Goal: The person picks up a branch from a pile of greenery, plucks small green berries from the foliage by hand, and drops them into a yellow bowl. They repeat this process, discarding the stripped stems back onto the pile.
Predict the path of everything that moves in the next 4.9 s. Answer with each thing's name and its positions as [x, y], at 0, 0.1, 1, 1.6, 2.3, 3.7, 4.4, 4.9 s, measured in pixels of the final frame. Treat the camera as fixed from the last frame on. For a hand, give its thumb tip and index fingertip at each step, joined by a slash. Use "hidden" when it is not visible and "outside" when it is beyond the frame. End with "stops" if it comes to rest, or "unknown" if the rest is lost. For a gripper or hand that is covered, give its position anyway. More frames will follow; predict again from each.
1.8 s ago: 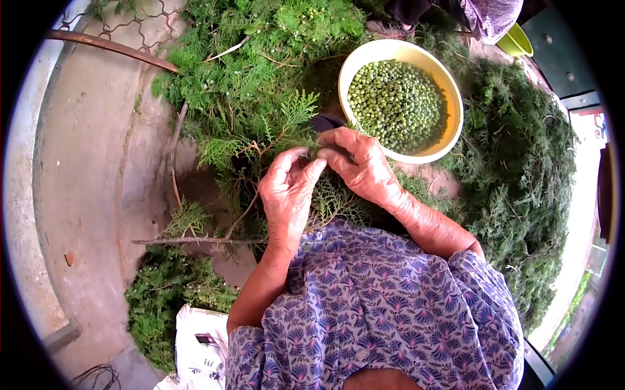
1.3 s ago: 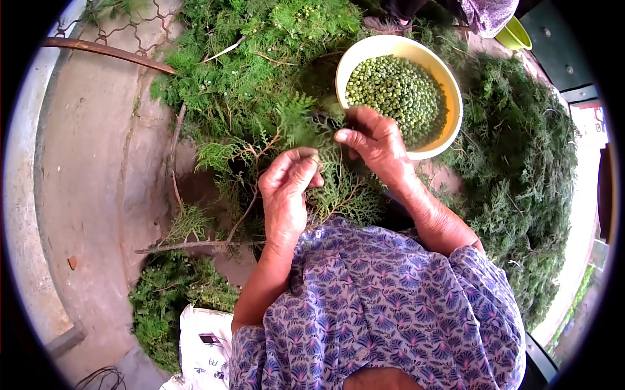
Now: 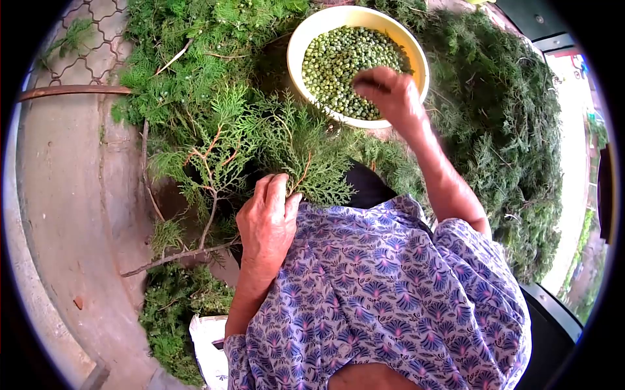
large cypress branch with long woody stem: [239, 166] [240, 166] [233, 157] [226, 165] [211, 181] [125, 178] [115, 162] [112, 142]
left hand: [297, 197]/[285, 178] [298, 197]/[287, 177] [272, 187]/[264, 171] [275, 186]/[269, 172] [299, 242]/[269, 204] [96, 194]/[105, 188] [82, 198]/[95, 188] [101, 199]/[120, 179]
right hand: [357, 93]/[354, 82] [341, 134]/[336, 124] [378, 78]/[380, 59] [328, 148]/[325, 136] [315, 201]/[295, 175] [203, 159]/[195, 158] [176, 205]/[181, 175] [157, 169]/[152, 156]

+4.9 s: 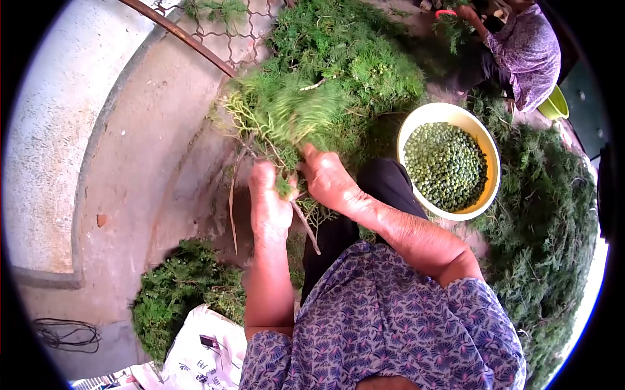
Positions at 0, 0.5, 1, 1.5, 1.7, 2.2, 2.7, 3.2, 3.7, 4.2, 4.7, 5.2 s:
large cypress branch with long woody stem: [283, 127] [276, 136] [293, 127] [313, 136] [317, 140] [329, 166] [352, 164] [354, 165] [354, 164] [338, 171] [326, 165] [323, 136]
left hand: [256, 159]/[271, 157] [262, 148]/[261, 151] [249, 154]/[265, 155] [261, 175]/[274, 169] [264, 176]/[275, 171] [283, 202]/[282, 186] [316, 199]/[312, 188] [323, 206]/[316, 188] [330, 215]/[323, 194] [315, 218]/[307, 196] [269, 202]/[276, 186] [263, 158]/[280, 168]
right hand: [304, 169]/[304, 157] [308, 177]/[307, 155] [379, 79]/[380, 65] [367, 107]/[373, 87] [374, 114]/[379, 95] [434, 104]/[439, 97] [410, 137]/[407, 127] [407, 138]/[403, 127] [403, 139]/[396, 124] [410, 132]/[405, 125] [466, 139]/[470, 130] [450, 116]/[451, 104]

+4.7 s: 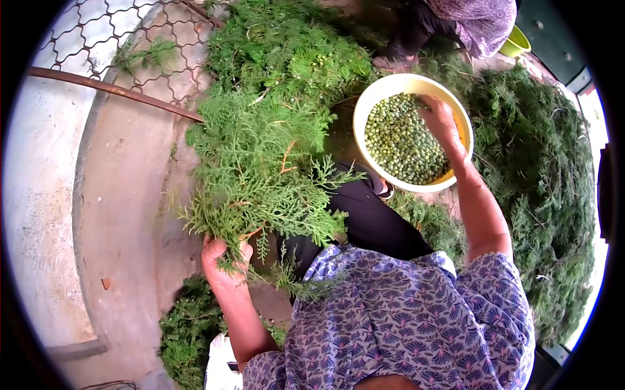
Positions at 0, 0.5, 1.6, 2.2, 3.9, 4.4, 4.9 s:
large cypress branch with long woody stem: [264, 190] [252, 164] [213, 141] [241, 111] hidden hidden hidden
left hand: [219, 242]/[224, 224] [203, 203]/[221, 207] [228, 149]/[234, 142] [293, 118]/[302, 121] unknown
right hand: [417, 109]/[419, 98] [380, 97]/[378, 82] [285, 182]/[262, 134] [322, 140]/[303, 100] unknown

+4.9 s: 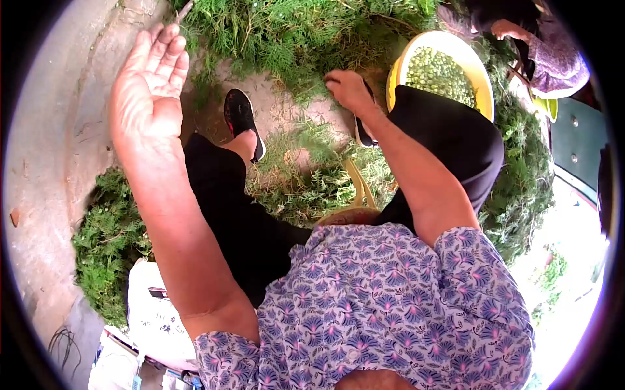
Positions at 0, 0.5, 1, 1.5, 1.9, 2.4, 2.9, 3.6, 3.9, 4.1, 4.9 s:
small cypress sprig: [311, 91] [293, 142] hidden hidden hidden hidden hidden hidden hidden hidden hidden
small cypress sprig: hidden hidden hidden [298, 88] [289, 85] [281, 90] [270, 69] [295, 93] [295, 93] [295, 93] hidden
left hand: [141, 35]/[156, 34] [107, 88]/[122, 73] [99, 96]/[112, 78] [105, 86]/[119, 72] [112, 75]/[129, 59] [121, 60]/[138, 45] [222, 50]/[217, 24] [317, 162]/[317, 145] [291, 132]/[303, 106] [257, 112]/[268, 83] [218, 34]/[213, 23]
right hand: [328, 85]/[327, 82] [313, 160]/[310, 144] [279, 119]/[269, 107] [307, 76]/[307, 74] [294, 87]/[299, 80] [289, 76]/[290, 73] [256, 58]/[250, 51] [447, 58]/[449, 60] [297, 43]/[298, 39] [255, 41]/[260, 40] [289, 11]/[285, 14]

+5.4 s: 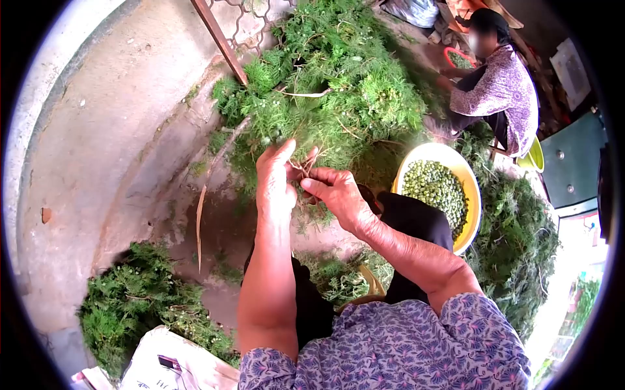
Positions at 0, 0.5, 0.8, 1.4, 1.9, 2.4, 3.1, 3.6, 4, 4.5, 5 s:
leafy cypress branch with berries: [298, 151] [309, 133] [313, 127] [326, 132] [337, 130] [343, 127] [325, 123] [327, 127] [328, 127] stops
handful of green berries: hidden hidden hidden hidden hidden hidden [349, 127] [355, 134] [364, 130] [346, 132] [356, 135]
left hand: [292, 138]/[296, 142] [304, 136]/[305, 135] [322, 140]/[324, 143] [316, 135]/[312, 138] [330, 134]/[327, 138] [326, 133]/[331, 138] [319, 127]/[322, 129] [320, 132]/[322, 132] [325, 133]/[325, 131] [334, 142]/[334, 145] [336, 143]/[335, 148]
right hand: [305, 181]/[301, 179] [320, 135]/[319, 124] [322, 134]/[325, 130] [356, 109]/[353, 110] [343, 129]/[341, 131] [352, 119]/[345, 122] [357, 117]/[348, 119] [334, 142]/[334, 129] [365, 114]/[359, 116] [337, 142]/[331, 116] [335, 141]/[332, 133]

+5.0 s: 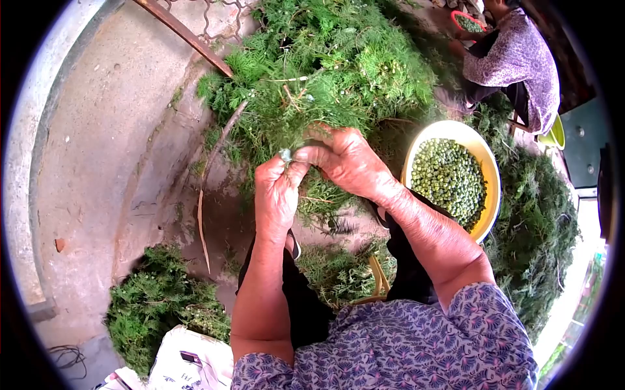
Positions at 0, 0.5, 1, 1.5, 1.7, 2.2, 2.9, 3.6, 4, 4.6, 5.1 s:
leafy cypress branch with berries: [298, 136] [293, 144] [286, 140] [284, 145] [266, 138] [288, 137] [352, 170] [397, 248] [395, 270] [426, 284] [392, 263]
handful of green berries: [328, 144] [341, 149] [321, 148] [365, 134] hidden hidden hidden hidden hidden hidden hidden
left hand: [305, 155]/[308, 159] [296, 149]/[298, 157] [296, 160]/[295, 155] [269, 146]/[274, 147] [261, 143]/[260, 144] [284, 152]/[279, 142] [352, 201]/[345, 190] [355, 256]/[349, 230] [354, 278]/[355, 255] [414, 315]/[410, 299] [368, 286]/[378, 289]
right hand: [300, 157]/[299, 144] [336, 120]/[328, 132] [304, 160]/[299, 140] [358, 105]/[351, 107] [330, 135]/[326, 134] [307, 144]/[303, 147] [394, 190]/[400, 173] [516, 229]/[516, 218] [455, 317]/[450, 295] [471, 253]/[470, 239] [453, 253]/[443, 253]

